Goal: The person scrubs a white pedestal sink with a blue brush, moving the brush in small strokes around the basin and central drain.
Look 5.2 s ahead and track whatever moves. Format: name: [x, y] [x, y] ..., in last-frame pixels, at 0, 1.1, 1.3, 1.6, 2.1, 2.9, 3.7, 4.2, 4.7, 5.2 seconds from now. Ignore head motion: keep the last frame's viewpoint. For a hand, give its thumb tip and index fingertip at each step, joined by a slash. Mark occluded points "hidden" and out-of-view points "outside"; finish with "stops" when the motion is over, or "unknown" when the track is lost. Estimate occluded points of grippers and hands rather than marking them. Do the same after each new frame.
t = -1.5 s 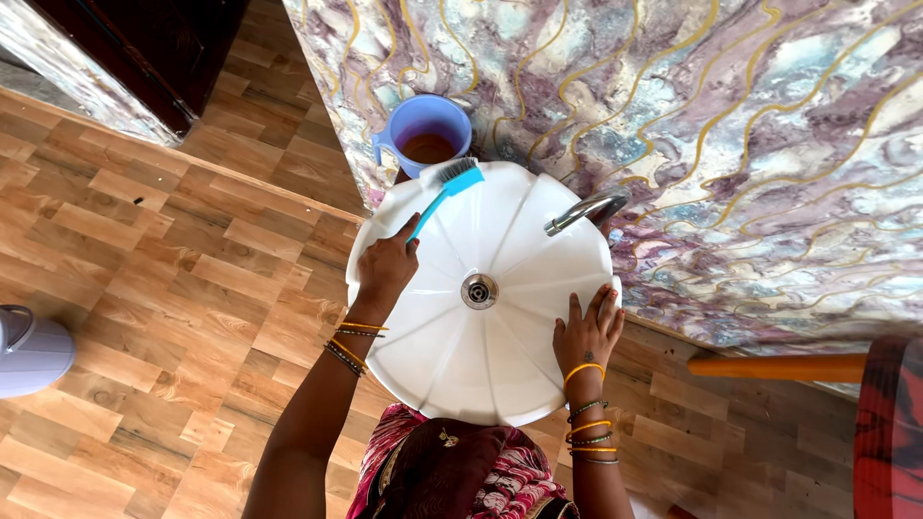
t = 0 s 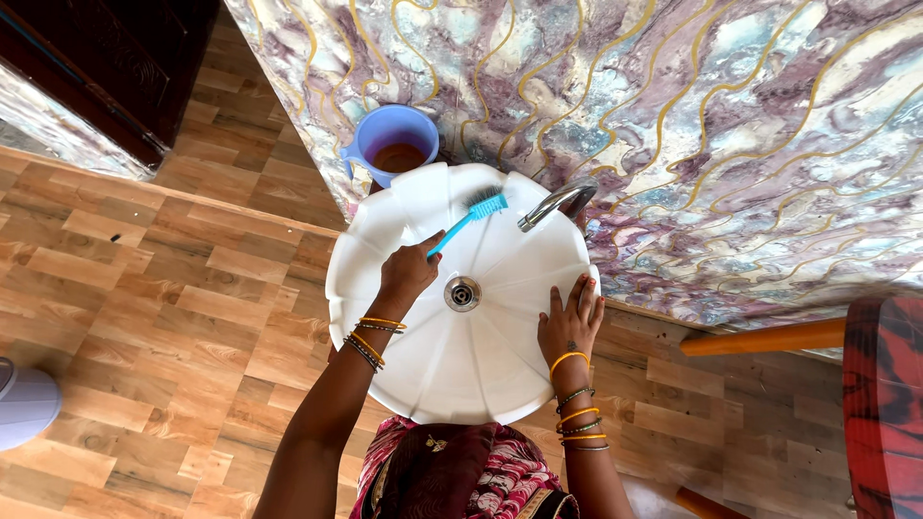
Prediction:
blue scrub brush: [472, 216] [449, 277] [455, 253] [464, 238] [482, 242] [499, 241] [493, 223] [469, 241] [468, 283] [482, 219]
left hand: [438, 258]/[442, 233] [418, 306]/[423, 285] [424, 287]/[430, 266] [433, 276]/[438, 252] [443, 276]/[454, 253] [457, 271]/[468, 248] [452, 262]/[460, 238] [435, 276]/[441, 255] [432, 310]/[440, 290] [450, 260]/[455, 236]

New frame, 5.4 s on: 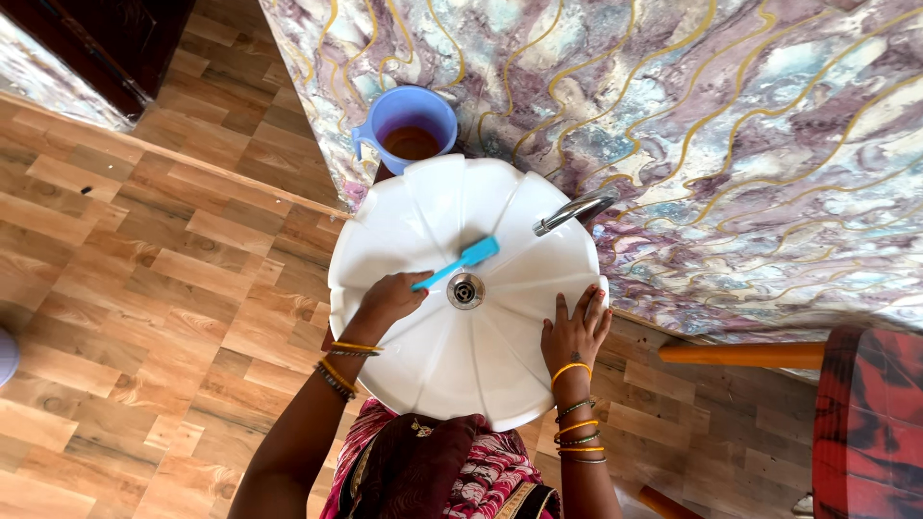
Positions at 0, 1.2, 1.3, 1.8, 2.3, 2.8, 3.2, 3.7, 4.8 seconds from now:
blue scrub brush: [460, 262] [430, 191] [429, 204] [396, 216] [429, 290] [416, 309] [362, 258] [382, 319] [445, 321]
left hand: [425, 294]/[430, 274] [398, 242]/[400, 216] [406, 254]/[406, 228] [372, 267]/[369, 244] [403, 319]/[410, 293] [381, 336]/[390, 311] [333, 312]/[337, 278] [350, 346]/[359, 321] [408, 346]/[418, 326]

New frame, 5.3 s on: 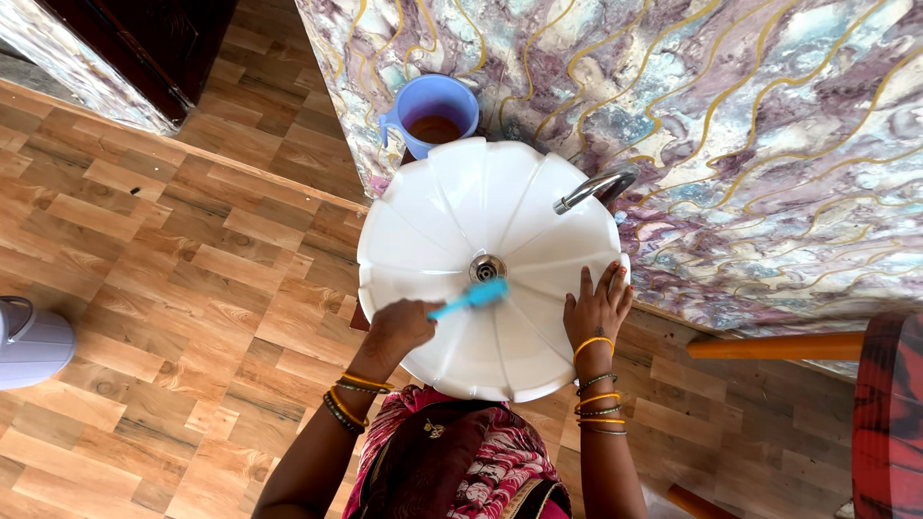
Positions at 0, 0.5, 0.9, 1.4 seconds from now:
blue scrub brush: [469, 300] [485, 328] [396, 218] [395, 241]
left hand: [434, 320]/[445, 304] [441, 342]/[456, 327] [376, 271]/[376, 240] [382, 299]/[380, 271]

